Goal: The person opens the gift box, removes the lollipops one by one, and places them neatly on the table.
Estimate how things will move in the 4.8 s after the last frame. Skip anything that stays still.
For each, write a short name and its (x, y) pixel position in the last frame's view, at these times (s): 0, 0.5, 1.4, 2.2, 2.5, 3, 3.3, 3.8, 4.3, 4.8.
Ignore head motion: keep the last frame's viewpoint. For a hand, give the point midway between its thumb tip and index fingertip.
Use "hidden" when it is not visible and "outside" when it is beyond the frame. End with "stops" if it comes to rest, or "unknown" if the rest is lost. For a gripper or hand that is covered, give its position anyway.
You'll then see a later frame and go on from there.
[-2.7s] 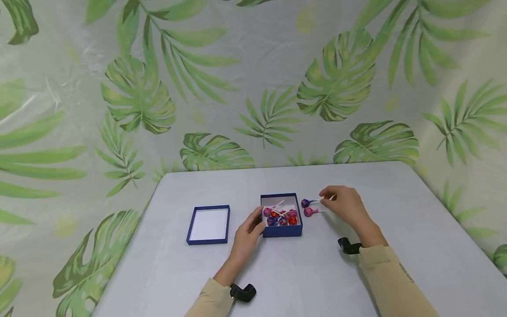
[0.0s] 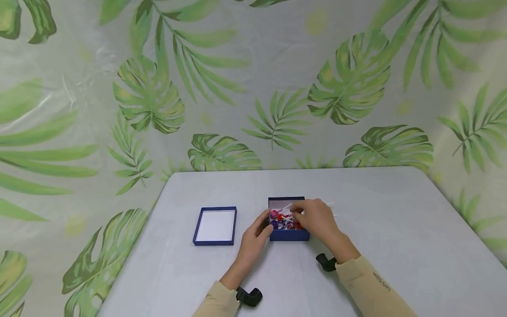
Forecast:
red lollipop: (281, 217) (287, 214) (291, 208) (302, 206) (307, 207) (314, 213) (318, 217) (318, 222) (318, 225) (320, 228)
right hand: (294, 213) (297, 207) (304, 201) (318, 199) (323, 201) (332, 207) (334, 211) (335, 216) (335, 218) (338, 220)

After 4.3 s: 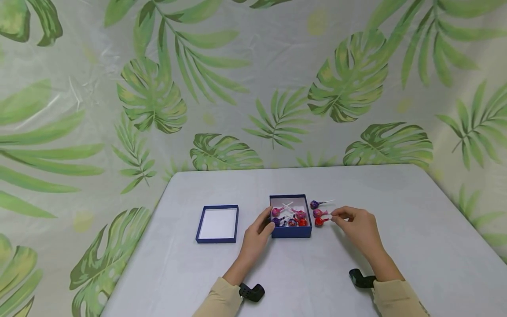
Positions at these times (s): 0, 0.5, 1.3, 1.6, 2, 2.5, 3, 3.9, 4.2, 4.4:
right hand: (335, 215) (338, 217) (338, 219) (337, 220) (338, 223) (338, 223) (340, 211) (321, 200) (312, 200) (305, 204)

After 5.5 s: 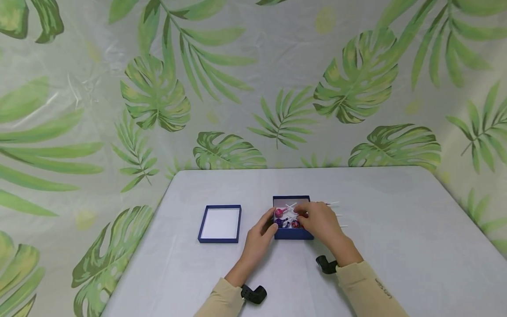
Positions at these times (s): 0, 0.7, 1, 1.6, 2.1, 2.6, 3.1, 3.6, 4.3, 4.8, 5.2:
purple lollipop: (279, 223) (279, 223) (279, 223) (279, 223) (279, 223) (280, 218) (285, 213) (296, 208) (316, 210) (321, 216) (322, 225)
right hand: (299, 214) (295, 214) (292, 216) (287, 217) (288, 216) (290, 210) (296, 205) (308, 203) (329, 205) (335, 211) (336, 219)

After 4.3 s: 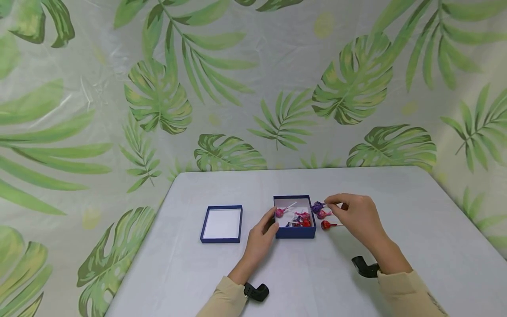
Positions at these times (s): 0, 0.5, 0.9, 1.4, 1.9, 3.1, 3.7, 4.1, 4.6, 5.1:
purple lollipop: (316, 209) (321, 215) (322, 223) (325, 233) (327, 235) stops
right hand: (329, 204) (334, 210) (336, 217) (337, 224) (340, 228) (346, 233) (346, 235) (346, 234) (348, 228) (339, 215)

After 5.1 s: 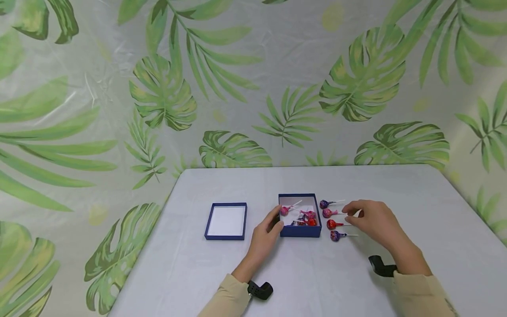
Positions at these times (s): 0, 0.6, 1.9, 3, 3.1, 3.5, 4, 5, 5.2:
right hand: (346, 215) (326, 209) (294, 218) (305, 213) (306, 214) (310, 215) (314, 216) stops

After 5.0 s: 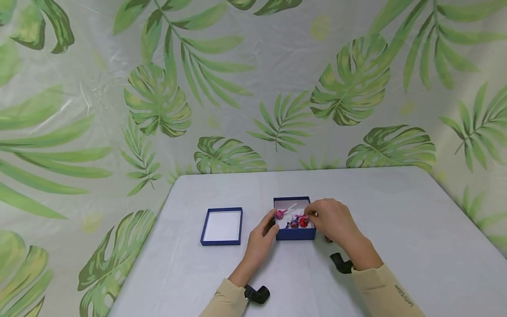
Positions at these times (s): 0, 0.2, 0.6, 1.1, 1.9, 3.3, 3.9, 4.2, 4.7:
red lollipop: (303, 222) (304, 222) (304, 223) (307, 220) (323, 224) (329, 252) (333, 253) stops
right hand: (310, 215) (311, 215) (313, 215) (317, 213) (334, 217) (343, 244) (351, 247) stops

